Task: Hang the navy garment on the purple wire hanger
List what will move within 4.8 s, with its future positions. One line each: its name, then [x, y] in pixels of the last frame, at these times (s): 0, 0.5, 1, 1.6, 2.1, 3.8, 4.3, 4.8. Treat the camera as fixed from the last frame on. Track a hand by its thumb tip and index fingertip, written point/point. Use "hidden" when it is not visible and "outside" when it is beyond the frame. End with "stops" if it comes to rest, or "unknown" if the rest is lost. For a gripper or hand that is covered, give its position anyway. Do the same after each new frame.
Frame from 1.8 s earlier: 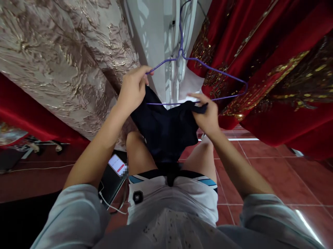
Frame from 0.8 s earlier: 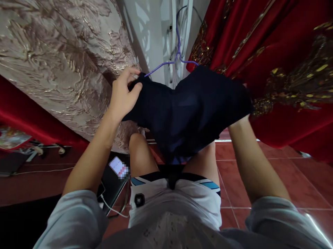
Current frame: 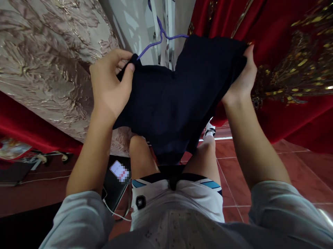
navy garment: [174, 100] [168, 104] [165, 114] [164, 118] [162, 120] [168, 117] [171, 124] [170, 119]
purple wire hanger: [164, 37] [171, 42] [168, 49] [172, 55] [158, 59] [172, 56] [175, 66] [175, 66]
left hand: [135, 68]/[134, 60] [152, 74]/[172, 31] [148, 87]/[143, 63] [142, 85]/[141, 68] [119, 106]/[126, 88] [136, 115]/[126, 107] [145, 132]/[138, 123] [158, 137]/[142, 125]
right hand: [249, 44]/[217, 43] [209, 62]/[193, 70] [200, 73]/[197, 75] [196, 86]/[196, 88] [205, 83]/[203, 81] [203, 101]/[212, 61] [192, 113]/[199, 98] [172, 136]/[176, 148]

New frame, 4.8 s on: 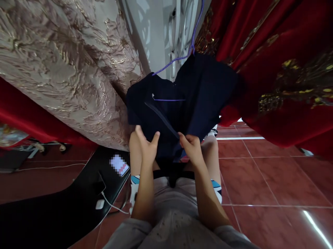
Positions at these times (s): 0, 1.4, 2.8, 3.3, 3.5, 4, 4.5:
navy garment: [177, 114] [184, 112] [191, 108] [180, 124] [184, 143] [182, 139] [178, 125]
left hand: [163, 132]/[147, 120] [182, 88]/[185, 86] [138, 95]/[134, 96] [149, 123]/[156, 124] [171, 128]/[172, 124] [170, 143]/[165, 147] [141, 119]/[136, 126]
right hand: [178, 133]/[181, 145] [188, 88]/[187, 103] [180, 135]/[177, 141] [177, 133]/[177, 135] [175, 139]/[170, 129] [192, 115]/[186, 113] [205, 100]/[211, 107]

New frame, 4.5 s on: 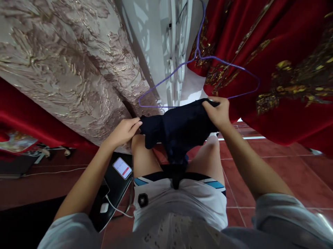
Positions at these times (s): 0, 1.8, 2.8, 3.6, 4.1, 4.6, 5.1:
navy garment: [178, 128] [187, 115] [196, 100] [170, 154] [163, 155] [179, 112] [179, 120]
purple wire hanger: [198, 71] [188, 63] [204, 29] [161, 104] [160, 121] [171, 32] [174, 60]
left hand: [143, 123]/[138, 129] [138, 87]/[138, 99] [148, 100]/[151, 94] [183, 128]/[183, 116] [136, 127]/[141, 132] [158, 118]/[162, 106] [185, 127]/[183, 117]

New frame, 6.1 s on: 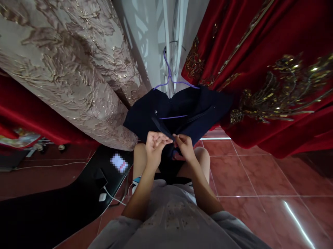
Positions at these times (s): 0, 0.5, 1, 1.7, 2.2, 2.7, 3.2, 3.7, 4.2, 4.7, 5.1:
navy garment: [174, 121] [174, 120] [173, 117] [170, 119] [174, 122] [177, 123] [170, 143] [169, 148] [160, 140] [163, 134] [167, 135]
left hand: [165, 140]/[159, 139] [176, 143]/[174, 145] [171, 130]/[169, 122] [121, 90]/[124, 92] unknown
right hand: [172, 134]/[174, 144] [176, 132]/[174, 139] [178, 114]/[175, 123] [168, 129]/[168, 135] [173, 137]/[171, 142] [162, 142]/[166, 128] [161, 144]/[159, 144] [177, 131]/[182, 128] [182, 117]/[185, 120] [184, 121]/[189, 126] [187, 120]/[187, 119]

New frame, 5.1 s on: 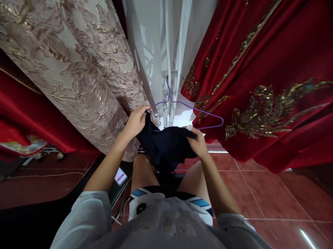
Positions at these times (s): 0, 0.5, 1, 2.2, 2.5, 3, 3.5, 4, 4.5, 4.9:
navy garment: [168, 147] [180, 140] [173, 138] [155, 162] [163, 154] [187, 137] [182, 135] [179, 141] [174, 135] [174, 132]
purple wire hanger: [171, 105] [168, 100] [169, 99] [153, 143] [157, 129] [202, 94] [189, 92] [186, 103] [181, 93] [180, 88]
left hand: [146, 116]/[153, 111] [146, 109]/[146, 105] [144, 110]/[145, 109] [145, 150]/[148, 154] [147, 132]/[153, 135] [155, 139]/[161, 130] [162, 138]/[165, 129] [160, 138]/[162, 137] [158, 134]/[159, 133] [157, 136]/[158, 135]

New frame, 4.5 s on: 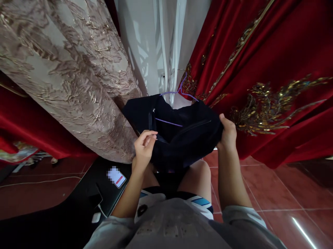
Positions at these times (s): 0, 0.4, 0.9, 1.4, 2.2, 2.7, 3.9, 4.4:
navy garment: [173, 135] [173, 132] [176, 135] [173, 134] [177, 133] [172, 130] [174, 194] [171, 190]
purple wire hanger: [178, 92] [177, 87] [175, 98] stops
left hand: [157, 135]/[157, 134] [156, 137]/[157, 136] [166, 155]/[168, 157] [164, 149]/[158, 148] [175, 138]/[176, 129] [136, 108]/[137, 110] unknown
right hand: [221, 114]/[217, 121] [221, 112]/[217, 121] [207, 132]/[214, 129] [173, 149]/[176, 159] [179, 117]/[177, 127] [170, 134]/[170, 142] [172, 176]/[177, 178] [168, 176]/[175, 178]

